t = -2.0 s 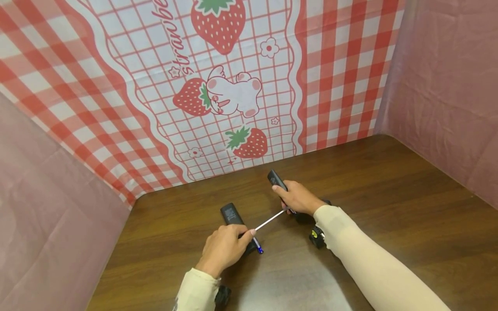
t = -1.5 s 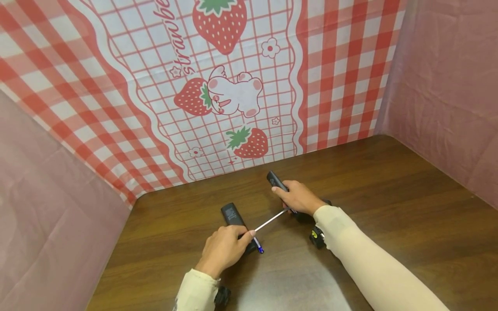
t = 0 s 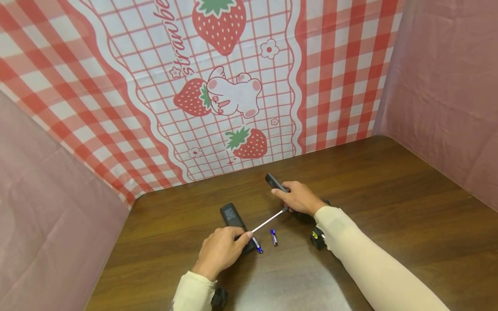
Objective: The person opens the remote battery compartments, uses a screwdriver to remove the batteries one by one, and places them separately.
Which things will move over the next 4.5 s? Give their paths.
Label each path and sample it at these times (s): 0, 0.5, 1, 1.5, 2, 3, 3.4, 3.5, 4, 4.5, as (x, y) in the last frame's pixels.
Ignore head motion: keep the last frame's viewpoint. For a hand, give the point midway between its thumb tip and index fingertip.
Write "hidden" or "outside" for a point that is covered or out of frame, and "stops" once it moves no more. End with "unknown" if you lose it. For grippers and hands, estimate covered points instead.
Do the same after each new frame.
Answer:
screwdriver with black and yellow handle: (248, 234) (245, 235) (244, 234) (242, 235) (236, 234) (215, 235) (206, 236) (205, 237) (200, 239) (198, 241)
black remote control: (285, 194) (288, 193) (290, 195) (290, 198) (290, 202) (291, 203) (292, 202) stops
left hand: (255, 237) (253, 235) (251, 235) (248, 237) (242, 238) (220, 236) (213, 238) (211, 238) (205, 240) (205, 241)
right hand: (281, 195) (283, 193) (284, 193) (285, 196) (285, 200) (286, 201) (287, 201) stops

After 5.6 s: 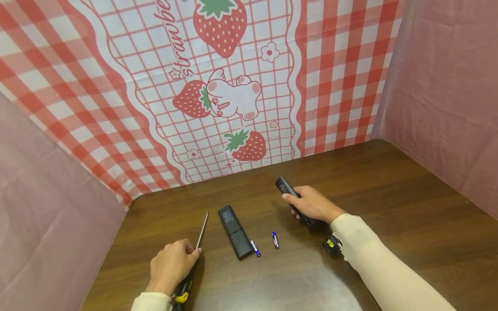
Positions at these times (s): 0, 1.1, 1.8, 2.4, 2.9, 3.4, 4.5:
black remote control: (296, 202) (297, 205) (292, 207) (290, 209) (289, 212) (288, 214) (292, 218)
left hand: (203, 251) (214, 251) (234, 249) (229, 250) (230, 249) (227, 243) (229, 228)

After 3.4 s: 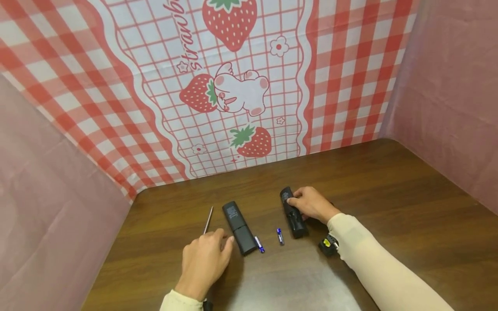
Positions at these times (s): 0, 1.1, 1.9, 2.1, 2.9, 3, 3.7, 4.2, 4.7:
left hand: (232, 239) (235, 224) (237, 223) (238, 224) (244, 221) (245, 221) (244, 224) stops
right hand: (294, 198) (301, 203) stops

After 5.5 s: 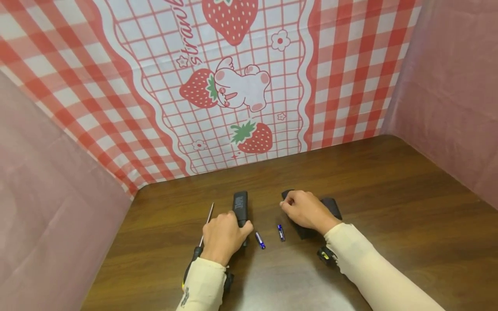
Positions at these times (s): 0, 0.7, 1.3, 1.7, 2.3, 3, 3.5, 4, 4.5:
black remote control: (240, 219) (240, 215) (243, 211) (248, 209) (254, 206) (258, 205) (261, 203) stops
black battery cover: hidden hidden hidden hidden (253, 218) (256, 218) (258, 216) (257, 216) (263, 224)
left hand: (246, 224) (245, 220) (249, 214) (253, 212) (258, 205) (263, 204) (265, 203) (267, 212) (267, 210)
right hand: (287, 206) (265, 206) (261, 200) (260, 199) (258, 194) (256, 191) (258, 189) stops

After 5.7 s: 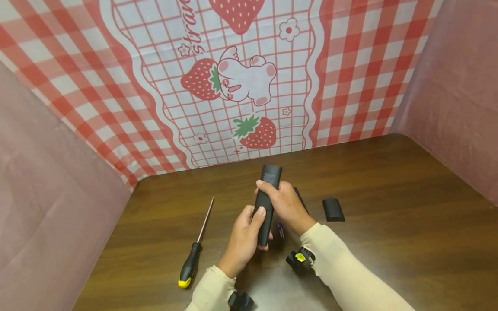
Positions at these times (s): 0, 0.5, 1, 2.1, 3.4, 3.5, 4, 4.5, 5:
black remote control: (266, 204) (268, 203) (266, 204) (267, 205) (273, 199) stops
right hand: (262, 186) (263, 184) (263, 186) (263, 187) (271, 181) stops

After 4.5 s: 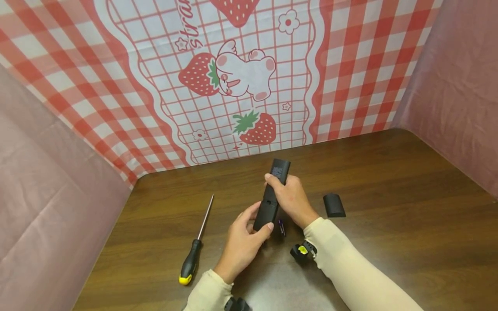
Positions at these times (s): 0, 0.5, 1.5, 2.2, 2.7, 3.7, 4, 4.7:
black battery cover: (265, 216) (262, 221) (255, 222) (244, 224) (243, 227) (242, 231) stops
left hand: (272, 211) (269, 214) (262, 219) (252, 220) (250, 223) (248, 228) stops

